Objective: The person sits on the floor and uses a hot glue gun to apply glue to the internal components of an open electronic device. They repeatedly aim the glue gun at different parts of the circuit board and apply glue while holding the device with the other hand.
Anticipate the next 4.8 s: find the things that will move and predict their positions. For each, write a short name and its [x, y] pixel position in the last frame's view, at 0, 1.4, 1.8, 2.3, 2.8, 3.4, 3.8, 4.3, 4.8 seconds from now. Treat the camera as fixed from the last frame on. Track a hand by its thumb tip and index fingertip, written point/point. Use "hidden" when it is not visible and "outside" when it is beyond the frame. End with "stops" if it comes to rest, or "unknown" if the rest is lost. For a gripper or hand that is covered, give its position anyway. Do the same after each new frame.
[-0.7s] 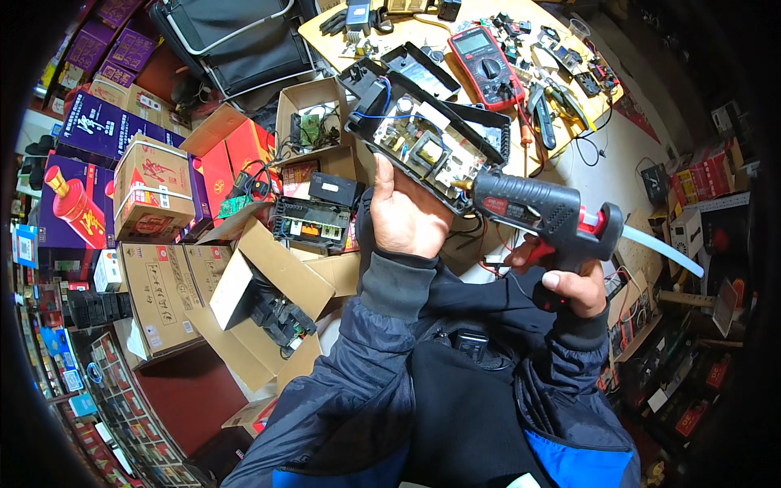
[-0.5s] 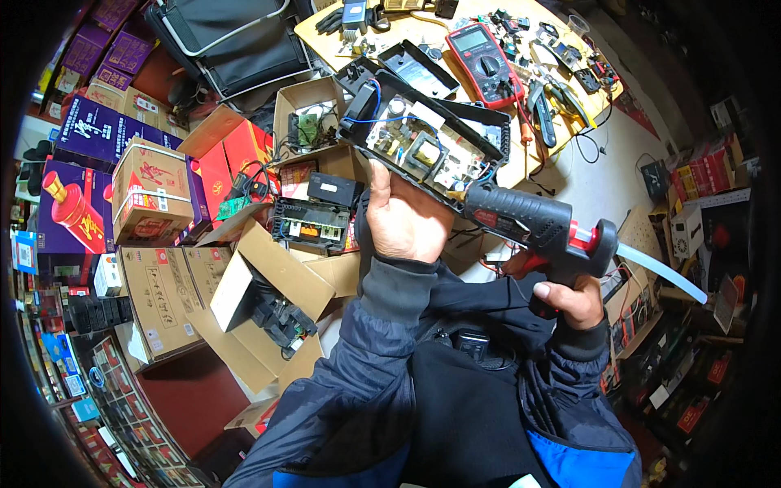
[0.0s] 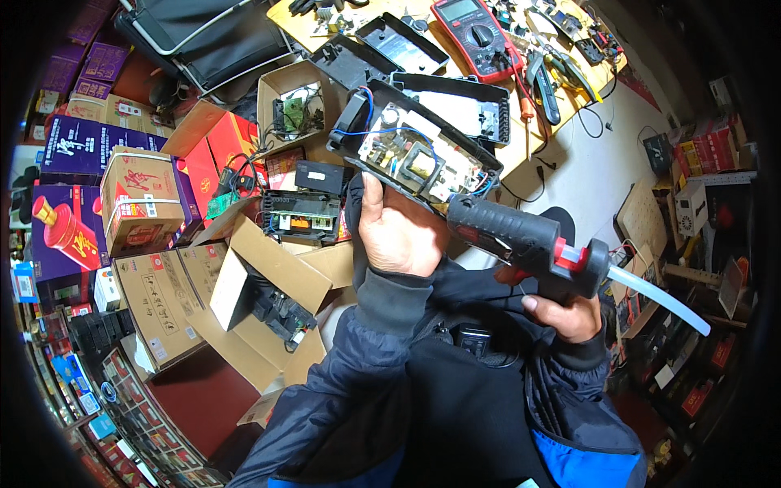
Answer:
black and red hot glue gun: [532, 245] [535, 250] [545, 246] [548, 243] [549, 243] [546, 252] stops
left hand: [358, 174]/[406, 141] [373, 176]/[416, 146] [377, 174]/[428, 142] [379, 173]/[422, 141] [379, 173]/[422, 140] [376, 177]/[424, 146] [376, 177]/[423, 145] [372, 178]/[423, 146] [368, 177]/[422, 145]
right hand: [530, 303]/[519, 249] [532, 312]/[526, 264] [539, 312]/[533, 260] [535, 312]/[535, 278] [537, 310]/[537, 286] [537, 313]/[533, 277] [539, 320]/[530, 279] stops

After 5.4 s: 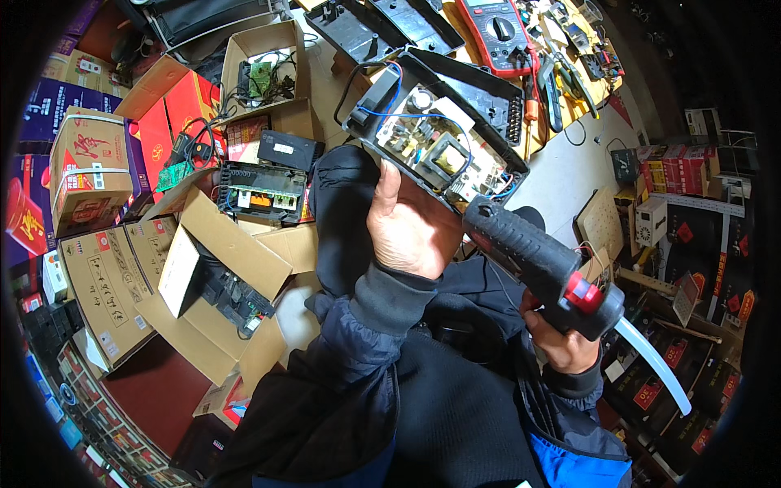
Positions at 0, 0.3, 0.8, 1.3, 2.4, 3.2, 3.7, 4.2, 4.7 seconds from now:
open black charger case with circuit board: [437, 137] [437, 137] [432, 138] [432, 138] [410, 145] [396, 150] [413, 149] [405, 153] [396, 161]
black and red hot glue gun: [542, 261] [542, 261] [554, 267] [547, 265] [551, 262] [561, 277] [521, 274] [555, 260] [607, 235]
left hand: [376, 161]/[426, 130] [371, 161]/[427, 132] [370, 158]/[426, 131] [368, 157]/[427, 130] [336, 154]/[403, 119] [326, 157]/[390, 127] [338, 162]/[397, 127] [333, 159]/[392, 126] [331, 156]/[389, 132]
right hand: [527, 322]/[532, 295] [528, 321]/[531, 287] [535, 330]/[542, 273] [532, 330]/[535, 286] [533, 329]/[537, 260] [542, 340]/[542, 271] [513, 333]/[515, 291] [547, 332]/[532, 259] [587, 305]/[570, 238]

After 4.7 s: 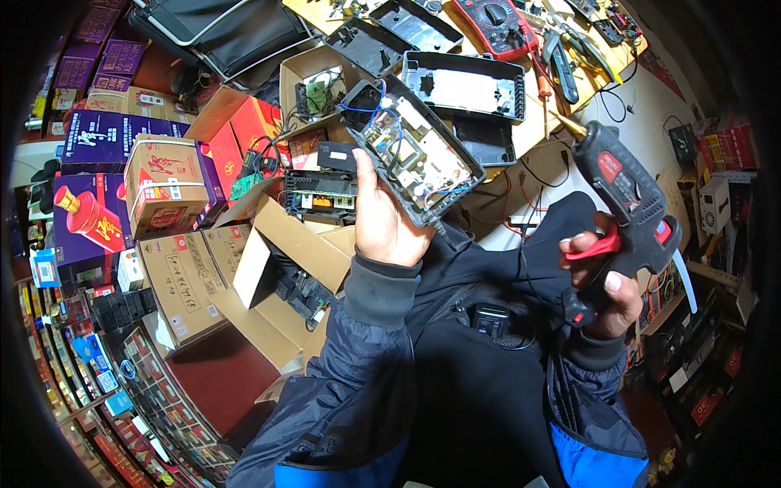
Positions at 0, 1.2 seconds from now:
black and red hot glue gun: [631, 201] [583, 227]
left hand: [353, 153]/[403, 127] [373, 152]/[419, 127]
right hand: [613, 282]/[594, 210] [572, 295]/[565, 237]

